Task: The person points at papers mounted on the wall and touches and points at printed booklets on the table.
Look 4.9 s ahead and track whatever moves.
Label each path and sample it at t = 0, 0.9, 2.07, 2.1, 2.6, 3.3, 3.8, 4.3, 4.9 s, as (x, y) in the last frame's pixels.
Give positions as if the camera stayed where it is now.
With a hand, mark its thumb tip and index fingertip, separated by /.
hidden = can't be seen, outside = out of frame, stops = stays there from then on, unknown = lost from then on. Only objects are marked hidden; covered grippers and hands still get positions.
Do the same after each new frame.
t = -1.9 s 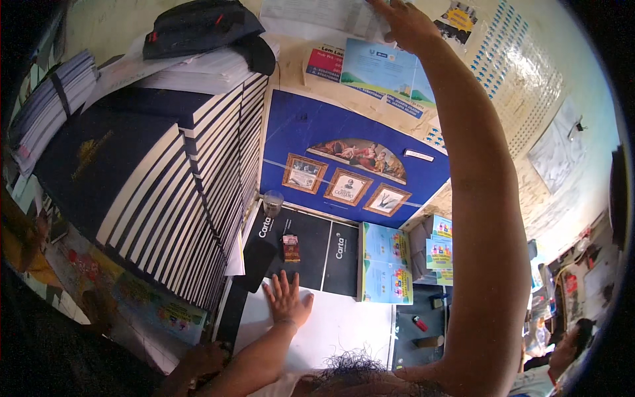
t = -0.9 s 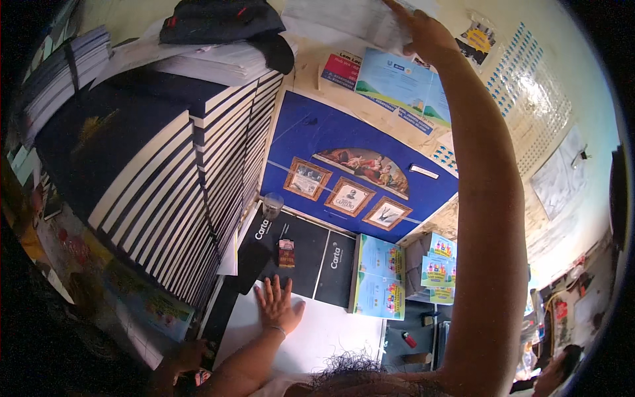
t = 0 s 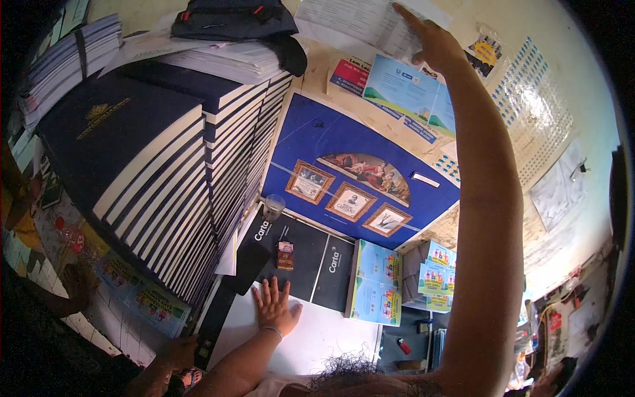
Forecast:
right hand: (419, 58)/(397, 8) (419, 62)/(398, 14) (415, 62)/(429, 48) (415, 62)/(428, 48) (419, 68)/(430, 55) (423, 78)/(429, 57) stops

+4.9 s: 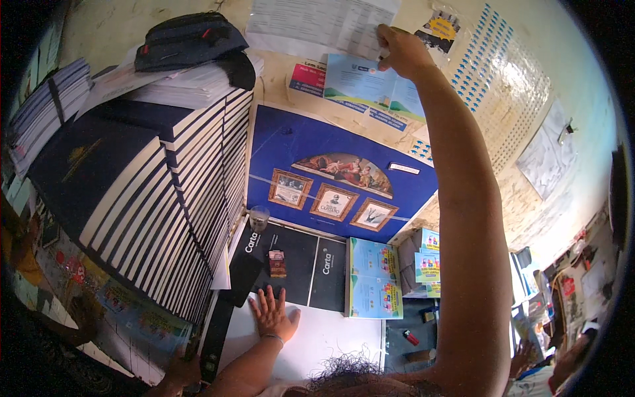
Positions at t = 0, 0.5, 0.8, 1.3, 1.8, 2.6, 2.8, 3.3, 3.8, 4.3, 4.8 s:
right hand: (381, 66)/(386, 43) (385, 64)/(384, 43) (374, 60)/(370, 35) (368, 59)/(363, 31) (368, 53)/(365, 38) (386, 66)/(387, 41) (386, 65)/(386, 39) (385, 67)/(386, 41) (385, 66)/(386, 40) (383, 59)/(383, 38) (387, 246)/(398, 232)

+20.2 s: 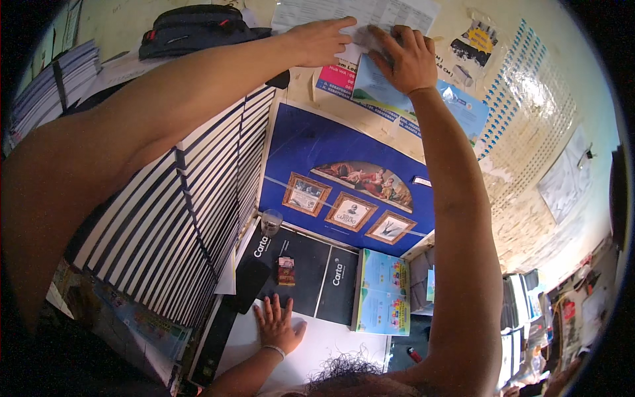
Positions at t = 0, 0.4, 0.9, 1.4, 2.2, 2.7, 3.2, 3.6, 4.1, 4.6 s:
left hand: (304, 324)/(289, 299) (304, 323)/(288, 298) (304, 323)/(289, 299) (304, 323)/(289, 298) (305, 321)/(289, 297) (303, 318)/(288, 293) (302, 316)/(287, 291) (299, 310)/(284, 289) (288, 305)/(279, 287) (273, 347)/(265, 320)
right hand: (374, 54)/(371, 28) (373, 52)/(371, 27) (373, 52)/(371, 28) (373, 51)/(371, 26) (367, 65)/(377, 20) (342, 280)/(381, 195) outside/(355, 376) outside/(354, 376) (349, 391)/(359, 374) (345, 392)/(363, 367)

